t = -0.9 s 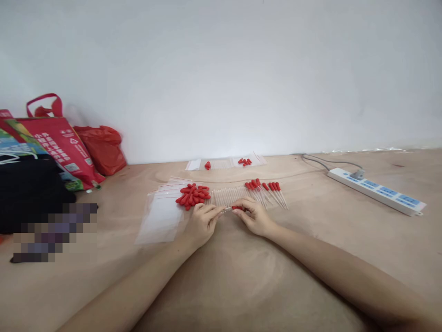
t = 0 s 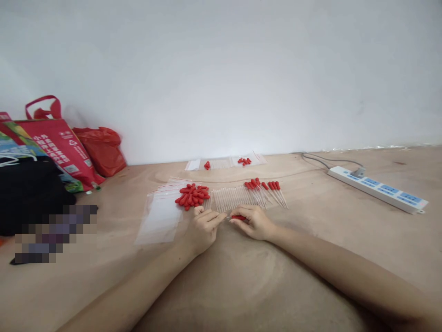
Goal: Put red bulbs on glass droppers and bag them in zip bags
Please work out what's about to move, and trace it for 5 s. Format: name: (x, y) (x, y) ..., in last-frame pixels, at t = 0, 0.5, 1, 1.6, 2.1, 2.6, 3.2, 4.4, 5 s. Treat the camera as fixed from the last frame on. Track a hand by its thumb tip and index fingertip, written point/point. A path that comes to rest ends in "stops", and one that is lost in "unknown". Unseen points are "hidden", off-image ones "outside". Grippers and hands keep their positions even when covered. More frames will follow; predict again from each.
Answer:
glass dropper with red bulb: (231, 218) (231, 219) (236, 198) (273, 184) stops
red rubber bulb: hidden hidden hidden hidden hidden hidden (199, 201) (210, 205) (215, 209)
left hand: (216, 219)/(228, 219) (219, 220)/(229, 222) (227, 217)/(226, 198) (225, 216)/(228, 210) (226, 216)/(227, 216) (225, 216)/(227, 217) (202, 204)/(201, 198) (211, 203)/(211, 200) (218, 212)/(215, 209)
right hand: (232, 222)/(229, 221) (230, 224)/(228, 223) (234, 195)/(233, 185) (268, 181)/(267, 175) (260, 188)/(266, 193) (268, 188)/(273, 191) (263, 194)/(265, 194) (243, 212)/(238, 208) (242, 211)/(238, 212)

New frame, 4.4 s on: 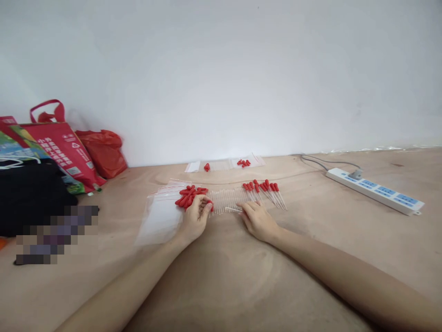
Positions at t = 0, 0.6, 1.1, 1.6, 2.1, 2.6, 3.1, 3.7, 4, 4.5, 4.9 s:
red rubber bulb: (210, 207) (215, 210) (218, 212) (219, 218) (220, 222) (221, 220) (262, 178) (262, 183) stops
clear glass dropper tube: (235, 210) (232, 209) (231, 212) (231, 216) (231, 220) (230, 219) (270, 189) hidden hidden hidden (269, 196)
left hand: (211, 204)/(211, 201) (217, 213)/(215, 210) (219, 213)/(225, 211) (221, 219)/(225, 220) (223, 223)/(226, 225) (223, 221)/(228, 221) (213, 214)/(211, 211) (212, 215)/(209, 214) (211, 215)/(209, 212) (211, 209)/(214, 207) (216, 212)/(217, 212)
right hand: (242, 214)/(237, 209) (241, 213)/(237, 214) (238, 217)/(235, 217) (242, 216)/(233, 218) (237, 220)/(235, 223) (233, 220)/(231, 222) (267, 186)/(266, 186) (261, 193)/(260, 194) (260, 194)/(260, 197) (261, 194)/(263, 196) (242, 208)/(235, 204)

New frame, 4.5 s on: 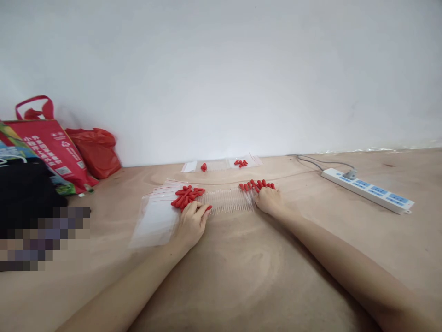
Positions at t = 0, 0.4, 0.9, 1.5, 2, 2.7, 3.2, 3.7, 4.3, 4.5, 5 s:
red rubber bulb: (208, 209) (212, 211) (214, 213) (218, 224) (218, 225) (243, 179) (252, 183) stops
clear glass dropper tube: hidden (231, 205) (227, 213) (229, 222) (227, 224) (253, 187) hidden hidden hidden hidden (260, 195)
red rubber bulb: hidden hidden hidden (206, 208) (206, 208) (206, 208) (206, 208) (204, 208) (206, 208) (206, 206) (216, 219)
left hand: (208, 210)/(210, 208) (213, 213)/(213, 213) (215, 215)/(218, 215) (221, 223)/(222, 227) (221, 225)/(222, 229) (211, 214)/(212, 203) (210, 214)/(211, 204) (206, 209)/(206, 205) (205, 207)/(208, 208) (206, 208)/(209, 205) (218, 220)/(215, 221)
right hand: (258, 194)/(260, 196) (239, 209)/(232, 205) (234, 218)/(226, 216) (237, 221)/(228, 222) (232, 224)/(230, 230) (253, 190)/(252, 192) (274, 192)/(273, 194) (255, 195)/(255, 197) (252, 195)/(252, 196) (251, 190)/(255, 193) (241, 216)/(234, 214)

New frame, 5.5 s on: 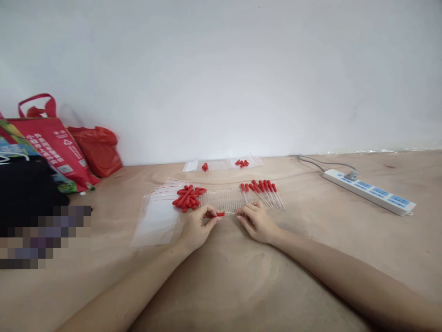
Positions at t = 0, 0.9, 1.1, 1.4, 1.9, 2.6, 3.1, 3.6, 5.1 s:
red rubber bulb: (220, 214) (220, 222) (221, 223) (221, 226) (223, 228) (256, 179) hidden hidden hidden
clear glass dropper tube: (233, 214) (232, 221) (232, 222) (233, 224) (233, 226) (262, 190) hidden hidden hidden
red rubber bulb: hidden hidden hidden hidden hidden hidden hidden (193, 202) (220, 214)
left hand: (218, 217)/(216, 217) (223, 223)/(226, 226) (223, 224)/(226, 227) (225, 226)/(226, 230) (225, 228)/(227, 231) (212, 214)/(213, 206) (212, 213)/(212, 210) (198, 202)/(196, 200) (220, 217)/(225, 214)
right hand: (240, 218)/(237, 218) (239, 220)/(232, 221) (239, 221)/(234, 223) (239, 223)/(237, 227) (236, 225)/(237, 231) (260, 188)/(260, 187) (253, 192)/(255, 195) (254, 197)/(255, 200) (240, 219)/(233, 217)

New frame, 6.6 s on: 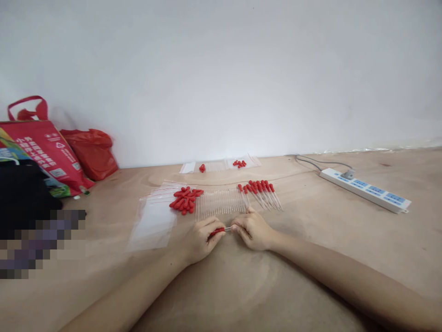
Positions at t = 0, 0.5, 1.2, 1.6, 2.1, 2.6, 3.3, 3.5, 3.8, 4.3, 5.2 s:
red rubber bulb: (218, 231) (219, 222) (249, 184) (243, 188) hidden hidden hidden hidden hidden hidden hidden
clear glass dropper tube: (230, 228) (232, 224) (254, 195) hidden hidden hidden hidden hidden hidden hidden hidden
red rubber bulb: hidden hidden hidden hidden (186, 206) (191, 207) (214, 214) (215, 214) (212, 215) (213, 222) (216, 229)
clear glass dropper tube: hidden hidden hidden hidden hidden hidden (229, 213) (230, 213) (225, 216) (227, 223) (229, 227)
left hand: (223, 233)/(226, 235) (218, 225)/(224, 218) (217, 223)/(219, 225) (211, 217)/(211, 217) (194, 205)/(189, 203) (197, 204)/(196, 205) (213, 220)/(218, 213) (214, 220)/(220, 214) (216, 218)/(217, 214) (217, 223)/(220, 225) (221, 230)/(223, 232)
right hand: (234, 228)/(235, 235) (236, 224)/(235, 226) (252, 192)/(254, 190) (249, 195)/(249, 200) (251, 200)/(251, 202) (251, 199)/(252, 201) (240, 217)/(231, 213) (238, 219)/(229, 215) (233, 225)/(226, 220) (235, 227)/(227, 225) (233, 227)/(232, 232)

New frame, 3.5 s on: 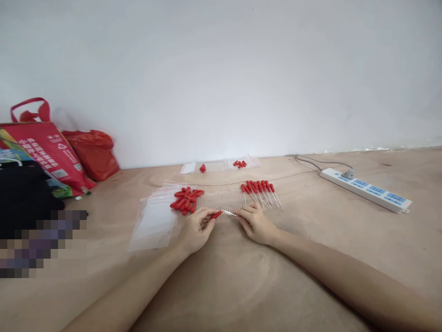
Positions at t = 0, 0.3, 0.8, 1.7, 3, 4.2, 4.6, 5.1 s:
red rubber bulb: (215, 214) (213, 215) (213, 222) (216, 229) (248, 188) hidden hidden hidden
clear glass dropper tube: (231, 213) (226, 216) (227, 222) (229, 227) hidden hidden hidden hidden
red rubber bulb: hidden hidden hidden hidden hidden (197, 193) (200, 191) (219, 225)
clear glass dropper tube: hidden hidden hidden hidden hidden (239, 202) (238, 204) (236, 211)
left hand: (214, 220)/(220, 213) (216, 218)/(218, 214) (218, 222)/(220, 225) (222, 230)/(224, 232) (214, 221)/(216, 222) (202, 195)/(198, 193) (202, 190)/(199, 194) (219, 228)/(225, 226)
right hand: (239, 219)/(230, 215) (233, 225)/(226, 220) (235, 226)/(227, 225) (233, 227)/(232, 232) (246, 190)/(250, 192) (243, 204)/(243, 206) (242, 210)/(236, 205) (241, 214)/(238, 214)

